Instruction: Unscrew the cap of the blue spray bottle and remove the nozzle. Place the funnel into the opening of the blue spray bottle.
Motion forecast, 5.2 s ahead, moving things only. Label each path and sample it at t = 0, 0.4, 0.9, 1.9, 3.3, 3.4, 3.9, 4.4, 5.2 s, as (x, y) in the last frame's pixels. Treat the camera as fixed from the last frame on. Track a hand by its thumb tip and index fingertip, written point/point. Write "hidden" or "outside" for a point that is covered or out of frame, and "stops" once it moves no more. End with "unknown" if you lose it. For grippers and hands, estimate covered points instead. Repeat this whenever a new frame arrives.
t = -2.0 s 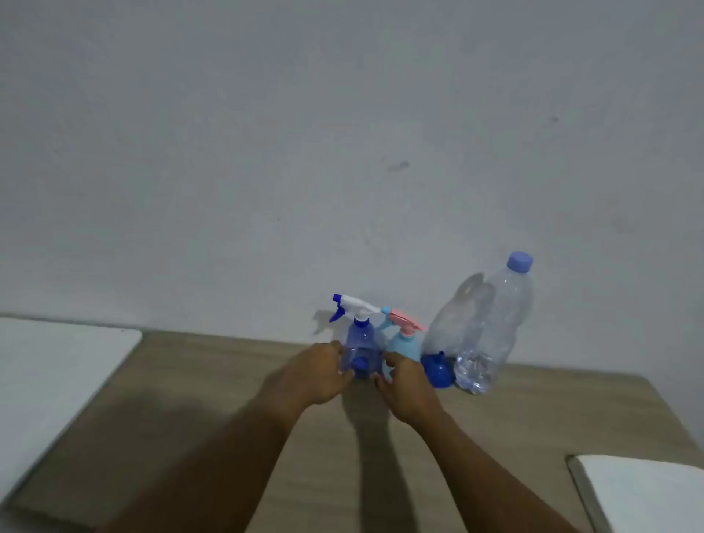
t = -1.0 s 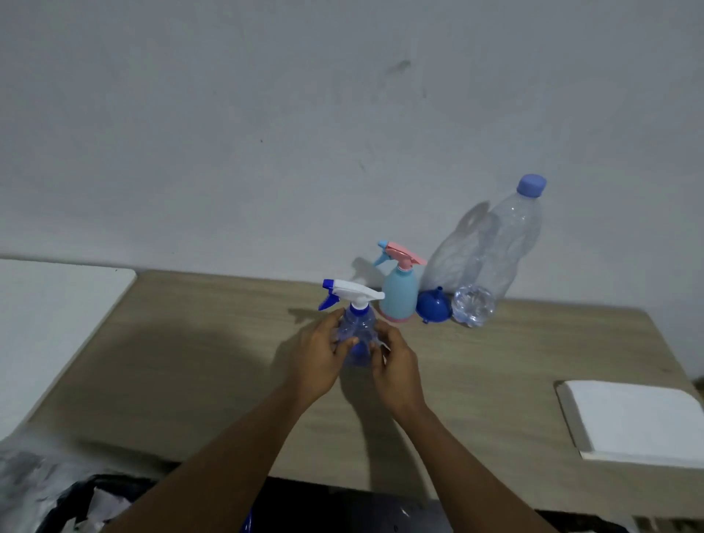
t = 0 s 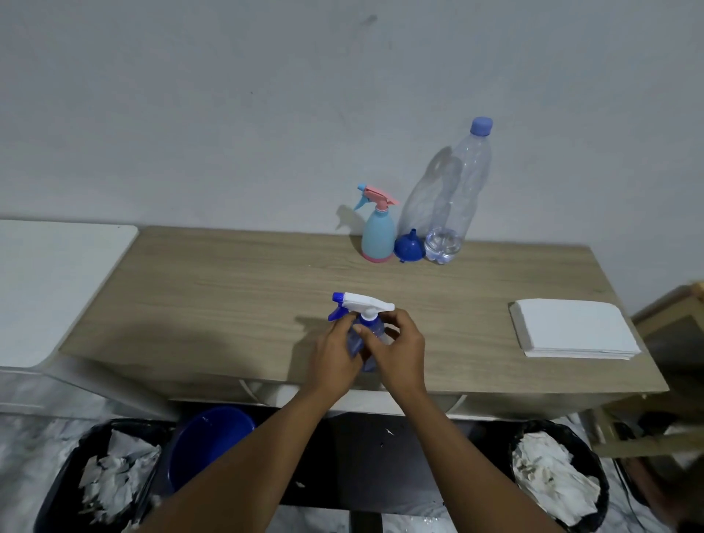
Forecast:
translucent blue spray bottle: (363, 344) (360, 342) (361, 345) (361, 343) (366, 341) (367, 341) (367, 338) (367, 330) (363, 323)
white and blue spray nozzle: (362, 304) (360, 303) (359, 304) (358, 305) (443, 190) (440, 217) (400, 295) (399, 300) (402, 305)
left hand: (361, 348)/(364, 323) (366, 348)/(365, 325) (357, 349)/(362, 329) (363, 349)/(365, 327) (370, 347)/(363, 313) (370, 347)/(363, 313) (371, 346)/(361, 310) (370, 337)/(364, 302) (368, 333)/(357, 300)
right hand: (359, 325)/(374, 310) (358, 320)/(369, 305) (358, 321)/(371, 309) (361, 320)/(370, 307) (442, 217)/(445, 220) (440, 241)/(442, 255) (405, 308)/(414, 320) (416, 296)/(421, 308) (401, 256)/(411, 242)

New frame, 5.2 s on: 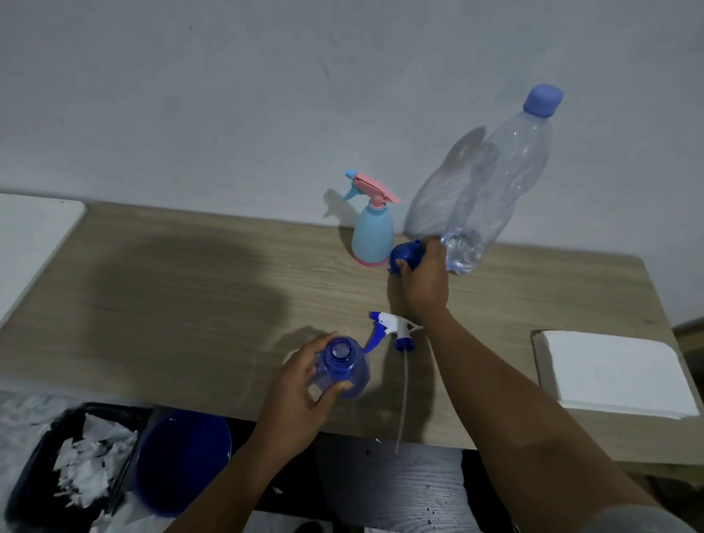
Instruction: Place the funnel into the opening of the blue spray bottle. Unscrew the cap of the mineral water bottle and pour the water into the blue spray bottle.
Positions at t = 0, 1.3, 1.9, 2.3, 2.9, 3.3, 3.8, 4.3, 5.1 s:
translucent blue spray bottle: (342, 369) (342, 378) (339, 384) (337, 379) (334, 386) (335, 387) (346, 380) stops
blue plastic funnel: (407, 257) (425, 375) (375, 357) (370, 350) (328, 337) (339, 344) stops
large clear water bottle: (498, 187) (498, 187) (498, 187) (498, 187) (498, 187) (498, 187) (498, 187) (498, 187) (529, 275)
light blue bottle cap: (542, 100) (542, 100) (542, 100) (542, 100) (542, 100) (542, 100) (542, 100) (542, 100) (618, 180)
left hand: (348, 382)/(336, 337) (346, 389)/(341, 347) (336, 393)/(339, 348) (343, 387)/(341, 344) (341, 381)/(336, 361) (345, 387)/(337, 346) (370, 436)/(340, 424) (508, 242)/(471, 214) (566, 267)/(523, 202)
right hand: (402, 265)/(416, 246) (405, 390)/(439, 352) (356, 382)/(392, 328) (329, 374)/(367, 311) (282, 370)/(329, 301) (384, 329)/(401, 300) (449, 367)/(452, 348) (547, 223)/(552, 202) (575, 289)/(580, 245)

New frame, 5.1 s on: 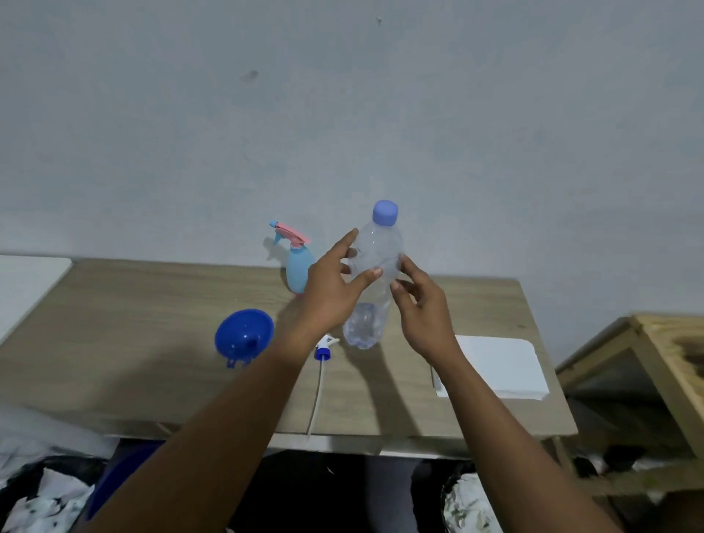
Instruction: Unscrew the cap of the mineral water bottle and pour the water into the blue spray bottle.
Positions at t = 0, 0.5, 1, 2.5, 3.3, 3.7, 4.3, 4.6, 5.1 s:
large clear water bottle: (374, 279) (364, 335) (362, 342) (364, 343) (364, 335) (364, 336) (359, 330) (346, 333) (322, 384)
light blue bottle cap: (385, 212) (362, 275) (361, 278) (363, 275) (399, 398) (396, 400) (392, 402) stops
left hand: (378, 267)/(355, 230) (371, 329)/(337, 280) (368, 323)/(345, 276) (369, 323)/(348, 277) (372, 325)/(346, 277) (373, 327)/(347, 277) (371, 328)/(339, 269) (266, 346)/(219, 285) (254, 365)/(241, 332)
right hand: (397, 284)/(398, 256) (399, 329)/(398, 302) (344, 273)/(365, 267) (357, 277)/(367, 253) (388, 404)/(394, 390) (375, 380)/(402, 342) (344, 334)/(391, 289) (315, 331)/(355, 279) (274, 384)/(291, 315)

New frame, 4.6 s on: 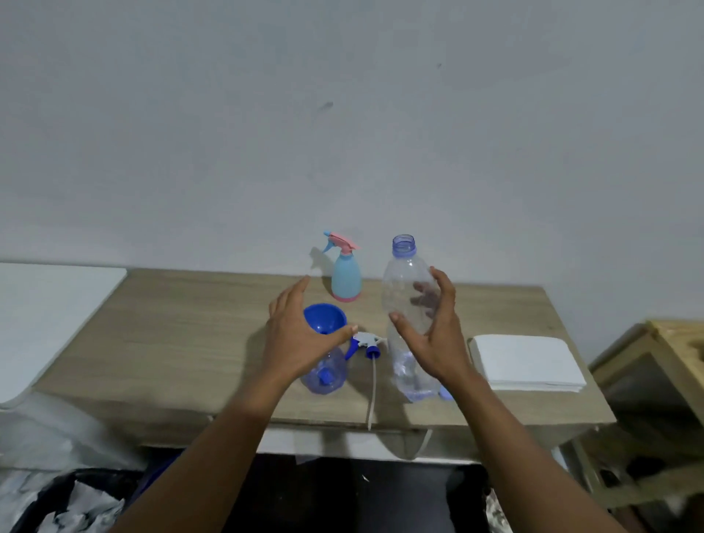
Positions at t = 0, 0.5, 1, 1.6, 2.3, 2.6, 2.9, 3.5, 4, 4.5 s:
large clear water bottle: (414, 321) (395, 366) (426, 367) (446, 357) (456, 348) (458, 344) (455, 346) (422, 350) (419, 310) (421, 301)
left hand: (355, 327)/(306, 278) (334, 349)/(320, 320) (335, 346)/(321, 316) (335, 345)/(313, 308) (339, 348)/(317, 310) stops
right hand: (393, 316)/(428, 270) (362, 361)/(374, 301) (378, 366)/(373, 304) (385, 353)/(372, 297) (395, 345)/(374, 292) (396, 342)/(373, 291) (394, 344)/(376, 291) (387, 339)/(406, 284) (405, 307)/(448, 277) (409, 300)/(465, 276)

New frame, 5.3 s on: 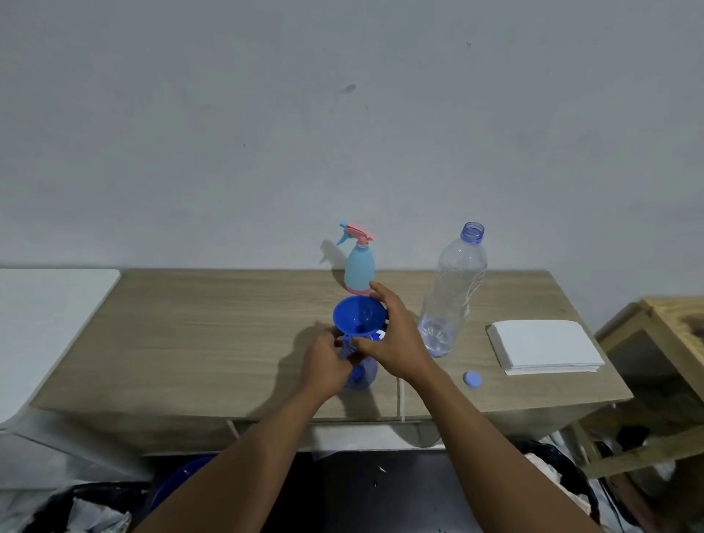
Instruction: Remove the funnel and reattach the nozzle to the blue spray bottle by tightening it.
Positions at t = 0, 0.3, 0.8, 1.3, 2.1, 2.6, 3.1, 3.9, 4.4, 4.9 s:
translucent blue spray bottle: (359, 368) (354, 363) (314, 353) stops
white and blue spray nozzle: (380, 334) (380, 334) (380, 334) (380, 334) (382, 336) (363, 243) (322, 235) (310, 316) (320, 311) (325, 312)
blue plastic funnel: (360, 316) (356, 303) (358, 344) (342, 370) (332, 378) stops
left hand: (366, 348)/(353, 338) (359, 350)/(351, 339) (319, 346)/(305, 328) (319, 343)/(305, 325) (317, 345)/(304, 324) (323, 349)/(309, 330) (325, 344)/(310, 328) (313, 351)/(314, 330) stops
right hand: (351, 342)/(370, 285) (346, 325)/(387, 272) (351, 368)/(371, 335) (335, 400)/(349, 361) (395, 345)/(390, 342) (366, 257)/(370, 242) (323, 254)/(326, 243) (313, 333)/(319, 320) (308, 342)/(317, 321) (308, 334)/(320, 325)

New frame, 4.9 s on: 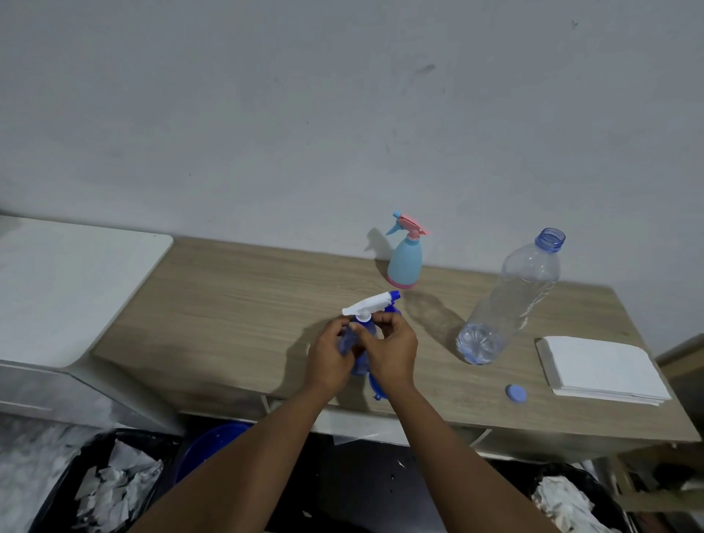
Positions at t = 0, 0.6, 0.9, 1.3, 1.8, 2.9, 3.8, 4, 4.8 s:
translucent blue spray bottle: (355, 346) (354, 347) (354, 346) (352, 345) (350, 344) (348, 342) (391, 364) (400, 379) (455, 408)
white and blue spray nozzle: (371, 304) (369, 303) (369, 304) (369, 302) (368, 304) (367, 297) (361, 283) (361, 295) (424, 314)
left hand: (352, 346)/(356, 326) (354, 342)/(354, 325) (353, 348)/(355, 331) (353, 338)/(355, 322) (353, 340)/(354, 324) (359, 348)/(351, 322) (321, 384)/(284, 341) stops
right hand: (354, 325)/(367, 317) (356, 325)/(363, 311) (353, 325)/(368, 316) (353, 319)/(366, 314) (352, 323)/(362, 313) (349, 312)/(376, 288) (356, 273)/(353, 297) (356, 282)/(360, 309) (418, 302)/(413, 325)

